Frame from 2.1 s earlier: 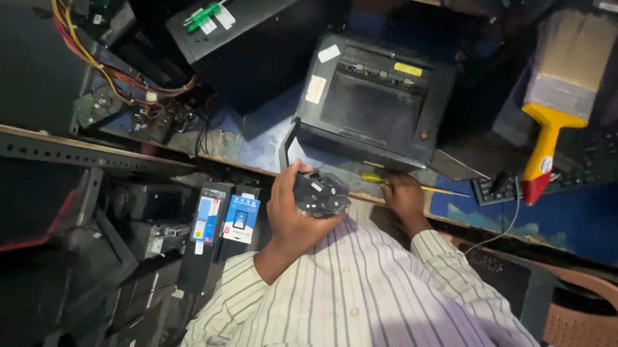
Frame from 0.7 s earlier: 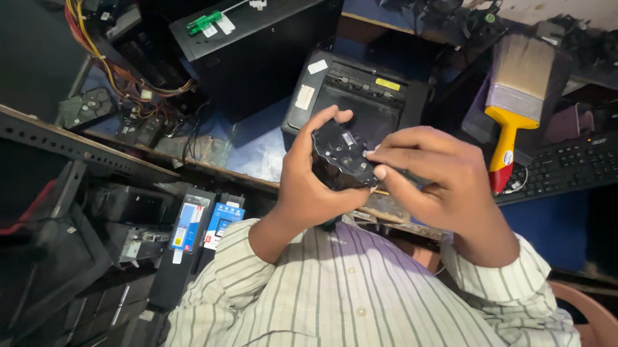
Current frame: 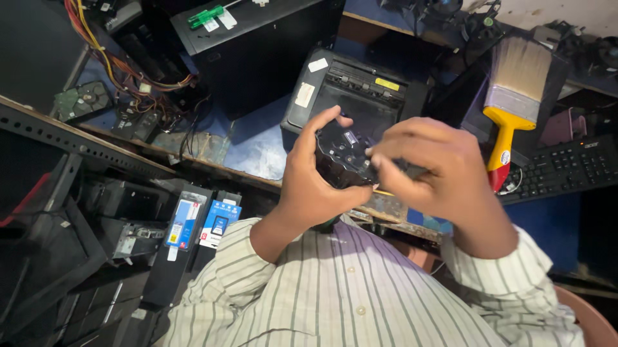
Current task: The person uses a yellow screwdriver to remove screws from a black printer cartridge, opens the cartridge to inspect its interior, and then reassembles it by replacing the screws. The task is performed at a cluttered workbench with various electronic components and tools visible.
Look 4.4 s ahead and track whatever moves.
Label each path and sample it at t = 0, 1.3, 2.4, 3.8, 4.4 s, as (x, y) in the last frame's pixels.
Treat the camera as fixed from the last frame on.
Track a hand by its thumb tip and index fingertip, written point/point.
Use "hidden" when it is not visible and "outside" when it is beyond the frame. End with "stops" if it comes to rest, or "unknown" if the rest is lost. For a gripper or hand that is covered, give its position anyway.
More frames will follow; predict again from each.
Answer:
black printer cartridge: (344, 156) (341, 156) (282, 136) (290, 137) (290, 137)
left hand: (369, 189)/(338, 111) (318, 212)/(272, 163) (301, 185)/(297, 150) (240, 114)/(243, 103) (212, 53)/(212, 50)
right hand: (383, 165)/(381, 155) (396, 139)/(383, 128) (303, 187)/(314, 151) (369, 195)/(377, 183) (379, 205)/(380, 197)

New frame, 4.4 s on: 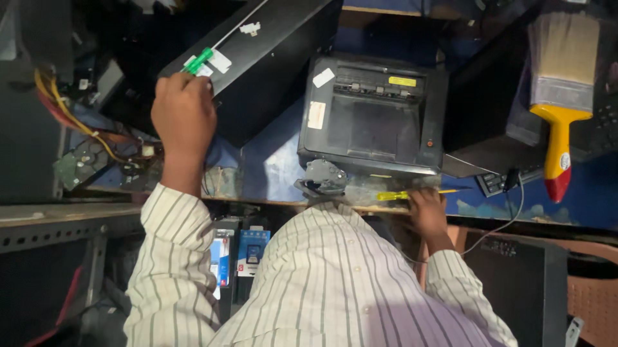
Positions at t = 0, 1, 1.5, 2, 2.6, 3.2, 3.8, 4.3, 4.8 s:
long yellow screwdriver: (417, 194) (511, 238) (501, 223) (479, 220) (475, 218) (467, 213) (440, 202) (400, 211) (408, 208)
small metal screw: hidden hidden (332, 170) (343, 165) (340, 170) (337, 174) (328, 166) (300, 153) (300, 148)
left hand: (207, 87)/(206, 84) (319, 178)/(318, 165) (324, 171)/(332, 165) (331, 166)/(338, 158) (331, 172)/(339, 165) (328, 174)/(336, 170) (322, 173)/(325, 163) (333, 164)/(346, 159) (335, 160)/(349, 155)
right hand: (407, 196)/(407, 187) (553, 254)/(518, 260) outside/(539, 273) (603, 244)/(515, 267) (589, 234)/(508, 260) (574, 220)/(501, 251) (519, 198)/(474, 228) (460, 222)/(417, 233) (478, 278)/(478, 237)

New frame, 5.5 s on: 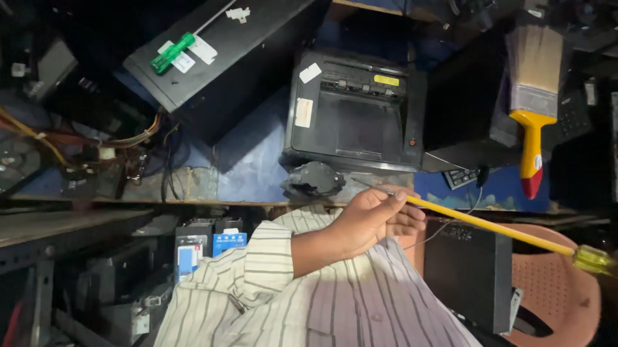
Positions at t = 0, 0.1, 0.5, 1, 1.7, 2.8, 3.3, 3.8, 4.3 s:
black printer cartridge: (314, 181) (314, 181) (314, 181) (314, 181) (314, 181) (325, 182) (339, 176) stops
long yellow screwdriver: (488, 226) (487, 228) (481, 227) (474, 222) (475, 219) (460, 202) (470, 175) (467, 169) (456, 171)
left hand: (398, 193)/(415, 202) (400, 194)/(417, 207) (390, 196)/(405, 212) (387, 195)/(396, 209) (387, 194)/(397, 211) (330, 192)/(318, 179) (342, 197)/(336, 157) stops
right hand: (564, 287)/(570, 262) (571, 292)/(577, 268) (579, 292)/(583, 273) (578, 284)/(579, 260) (581, 270)/(580, 253) (544, 237)/(540, 210) (532, 190)/(535, 164) (536, 192)/(549, 163) (509, 184)/(509, 148)

